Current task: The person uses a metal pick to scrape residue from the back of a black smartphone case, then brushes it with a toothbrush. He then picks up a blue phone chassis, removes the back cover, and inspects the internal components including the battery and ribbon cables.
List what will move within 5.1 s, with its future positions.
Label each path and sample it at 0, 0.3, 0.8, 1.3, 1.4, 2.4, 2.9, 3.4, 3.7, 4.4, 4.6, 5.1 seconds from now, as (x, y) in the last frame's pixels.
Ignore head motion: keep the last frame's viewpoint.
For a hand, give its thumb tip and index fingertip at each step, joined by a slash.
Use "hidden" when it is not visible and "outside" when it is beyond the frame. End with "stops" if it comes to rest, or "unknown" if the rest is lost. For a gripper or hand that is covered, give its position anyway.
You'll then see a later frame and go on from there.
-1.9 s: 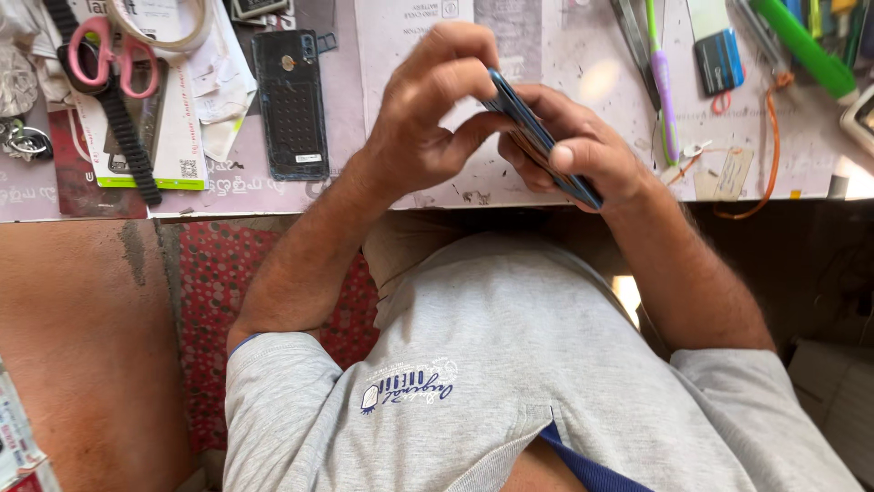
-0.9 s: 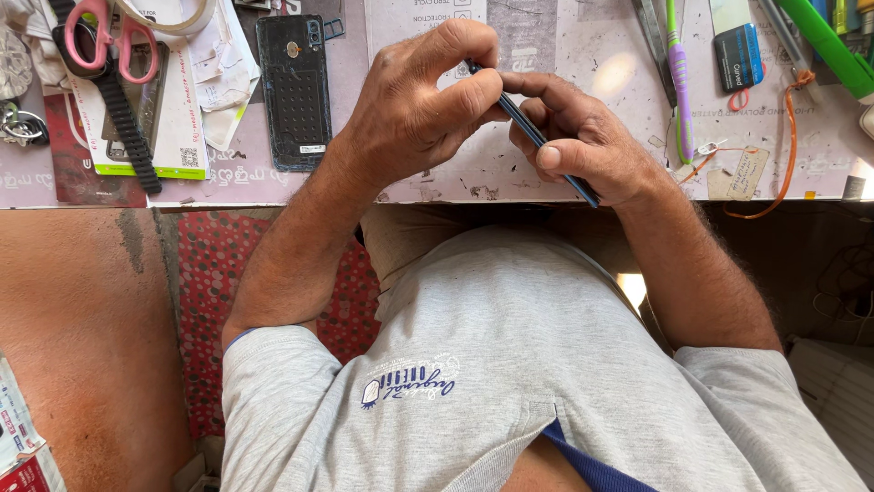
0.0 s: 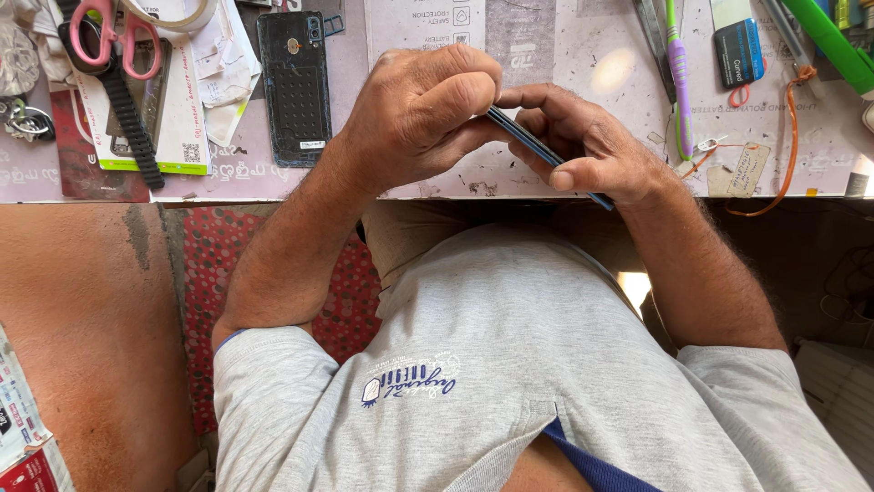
opened smartphone body with battery and ribbon cables: (541, 150) (547, 154) (549, 158) (548, 159) (548, 159) (543, 165) (544, 168) (548, 151) (552, 144) (525, 146) (531, 157) (539, 187)
blue phone midframe: (539, 150) (546, 154) (548, 158) (547, 159) (546, 159) (541, 166) (536, 176) (548, 151) (552, 144) (525, 146) (531, 157) (537, 188)
left hand: (518, 129)/(488, 102) (520, 133)/(487, 109) (528, 145)/(481, 119) (532, 150)/(481, 124) (533, 151)/(482, 125) (543, 187)/(482, 139) (544, 208)/(487, 148) (555, 154)/(483, 104) (517, 104)/(477, 94) (463, 119)/(451, 100) (473, 129)/(450, 119) (495, 168)/(476, 165)
right hand: (557, 179)/(501, 102) (561, 183)/(504, 105) (570, 188)/(506, 112) (570, 193)/(507, 113) (571, 195)/(507, 113) (578, 205)/(515, 124) (569, 219)/(522, 125) (599, 185)/(518, 117) (623, 159)/(510, 144) (598, 150)/(487, 146) (597, 176)/(494, 145) (581, 238)/(524, 145)

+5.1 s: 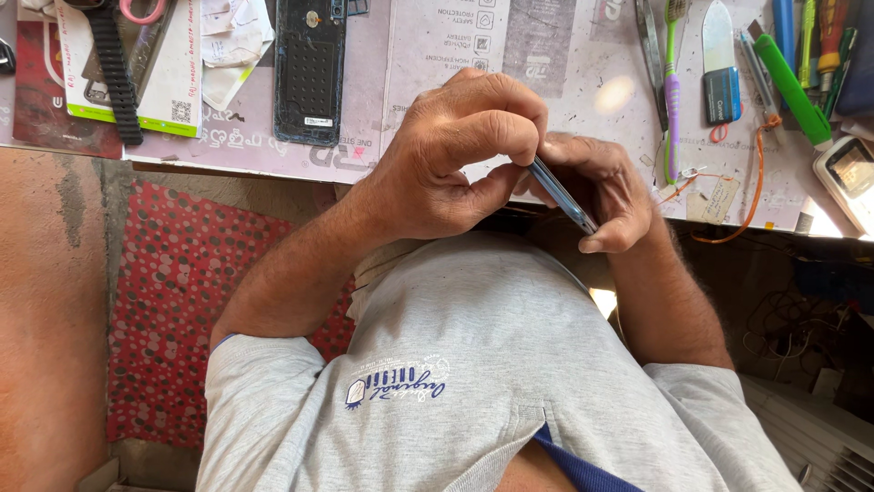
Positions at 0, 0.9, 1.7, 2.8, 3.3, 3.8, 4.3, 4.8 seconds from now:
opened smartphone body with battery and ribbon cables: (561, 195) (555, 191) (577, 146) (577, 142) (576, 142) (575, 139) (574, 136) (572, 130)
blue phone midframe: (560, 195) (554, 191) (577, 146) (577, 142) (576, 142) (575, 139) (574, 136) (572, 130)
left hand: (526, 171)/(520, 164) (556, 212)/(505, 151) (555, 111)/(518, 80) (571, 122)/(534, 78) (563, 120)/(534, 75) (564, 105)/(539, 70) (560, 97)/(558, 63) (556, 89)/(557, 66)
right hand: (586, 249)/(544, 153) (589, 249)/(540, 158) (632, 179)/(541, 124) (619, 167)/(537, 99) (612, 164)/(533, 100) (607, 157)/(540, 103) (602, 152)/(536, 105) (594, 142)/(539, 91)

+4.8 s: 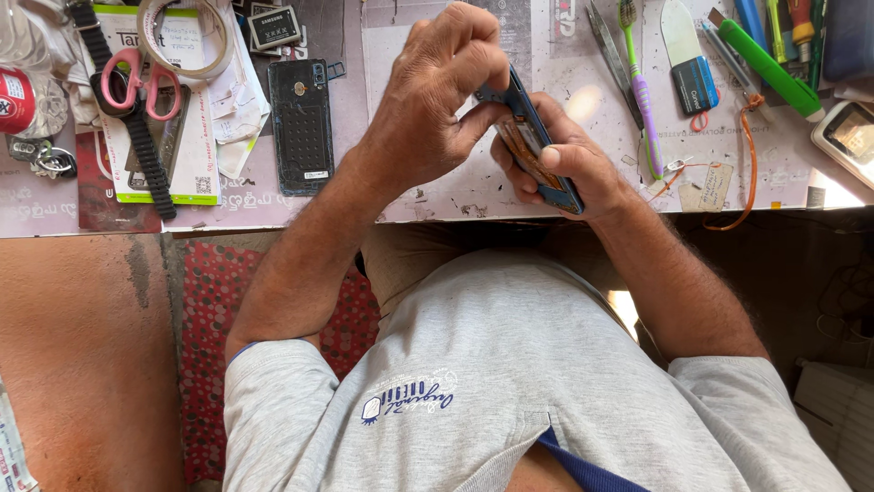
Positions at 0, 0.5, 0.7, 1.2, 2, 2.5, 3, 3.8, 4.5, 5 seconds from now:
opened smartphone body with battery and ribbon cables: (530, 141) (526, 139) (525, 143) (519, 147) (519, 169) (520, 174) (523, 170) (530, 168) stops
blue phone midframe: (530, 141) (526, 139) (525, 143) (519, 147) (518, 169) (518, 174) (522, 170) (528, 168) stops
left hand: (509, 107)/(497, 88) (512, 116)/(498, 83) (511, 117)/(490, 82) (509, 119)/(483, 93) (511, 171)/(469, 132) (509, 173)/(477, 148) (514, 170)/(487, 136) (522, 164)/(495, 135) (527, 164)/(503, 130) (521, 156)/(492, 136)
right hand: (548, 148)/(501, 111) (541, 159)/(508, 112) (538, 163)/(506, 111) (531, 170)/(497, 116) (536, 207)/(501, 129) (539, 210)/(502, 134) (545, 205)/(502, 134) (551, 198)/(504, 136) (554, 195)/(504, 135) (553, 185)/(505, 126)

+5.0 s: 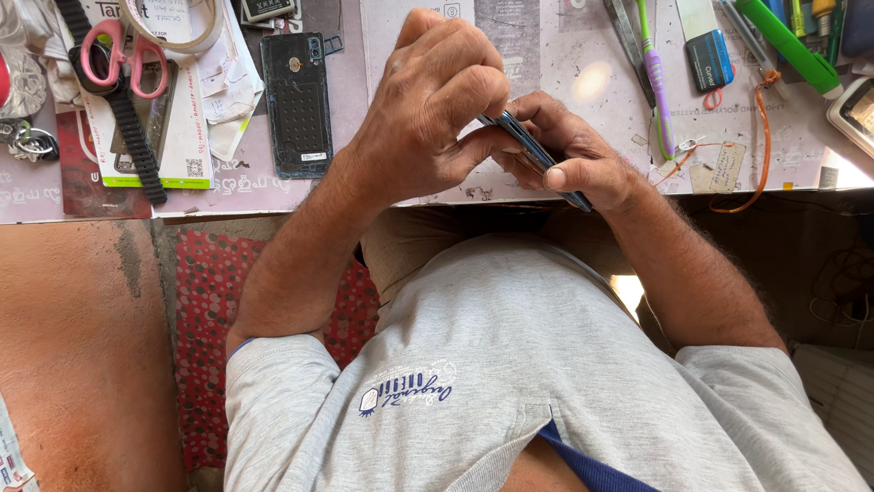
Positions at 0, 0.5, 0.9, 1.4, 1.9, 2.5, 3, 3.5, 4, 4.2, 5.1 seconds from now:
opened smartphone body with battery and ribbon cables: (535, 152) (538, 137) (535, 137) (534, 130) (527, 138) (522, 131) (529, 141) (527, 153) (520, 146) (527, 152) (527, 148)
blue phone midframe: (534, 152) (538, 137) (535, 137) (534, 130) (527, 138) (522, 131) (529, 141) (527, 153) (520, 146) (526, 159) (526, 150)
left hand: (522, 140)/(491, 119) (515, 132)/(504, 106) (508, 120)/(514, 97) (512, 131)/(530, 106) (509, 141)/(530, 125) (527, 178)/(538, 166) (537, 182)/(545, 176) (526, 182)/(531, 178) (516, 174)/(529, 168) (531, 180)/(532, 151) (517, 171)/(526, 163)
right hand: (556, 170)/(505, 109) (559, 159)/(506, 112) (562, 148)/(493, 108) (552, 96)/(498, 73) (540, 95)/(497, 82) (521, 94)/(492, 109) (515, 108)/(490, 116) (495, 124)/(481, 112) (484, 80)/(462, 105) (493, 83)/(465, 104) (491, 79)/(476, 101)

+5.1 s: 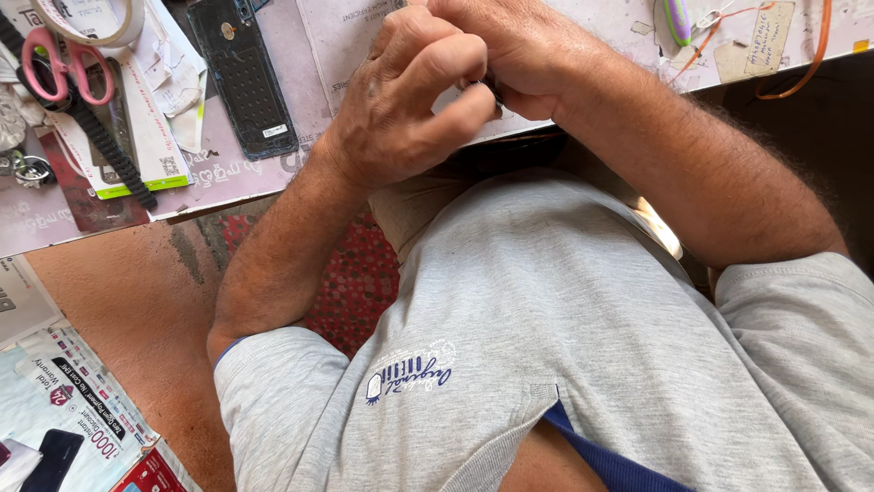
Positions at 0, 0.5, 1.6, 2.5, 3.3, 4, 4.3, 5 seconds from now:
opened smartphone body with battery and ribbon cables: (490, 85) (484, 89) (484, 87) hidden hidden (473, 26) (461, 26) (445, 38)
blue phone midframe: (490, 87) (484, 94) (485, 93) hidden hidden (466, 24) (458, 26) (444, 43)
left hand: (480, 115)/(480, 105) (491, 114)/(472, 90) (488, 122)/(477, 99) (458, 133)/(471, 118) (460, 113)/(469, 105) (459, 103)/(465, 105) (483, 129)/(481, 96) outside
right hand: (435, 12)/(426, 43) (426, 12)/(412, 48) (424, 9)/(411, 45) (422, 18)/(414, 55) (429, 35)/(425, 66) outside/(428, 22) outside/(432, 18) outside/(405, 36)

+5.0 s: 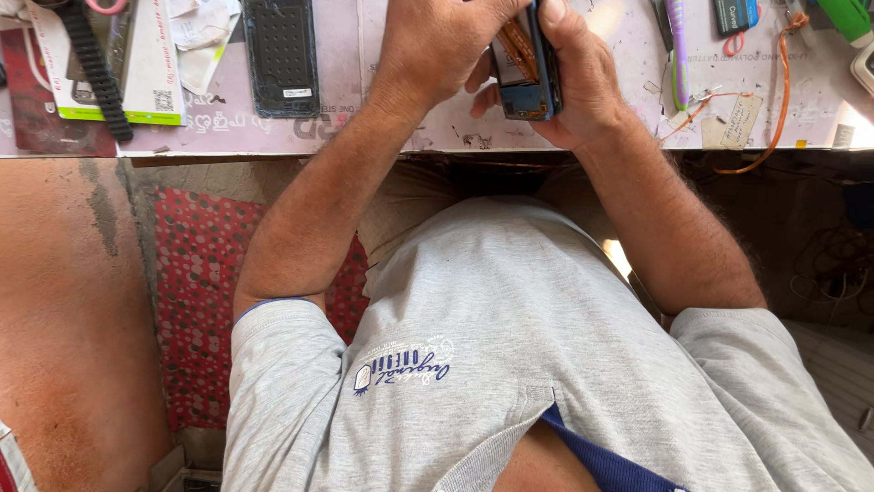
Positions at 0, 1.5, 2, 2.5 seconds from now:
blue phone midframe: (519, 48) (508, 49) (493, 55) (476, 62)
left hand: outside/(521, 1) (501, 1)/outside unknown
right hand: (561, 7)/(484, 29) (564, 23)/(481, 20) (572, 1)/(480, 18) (574, 5)/(488, 12)

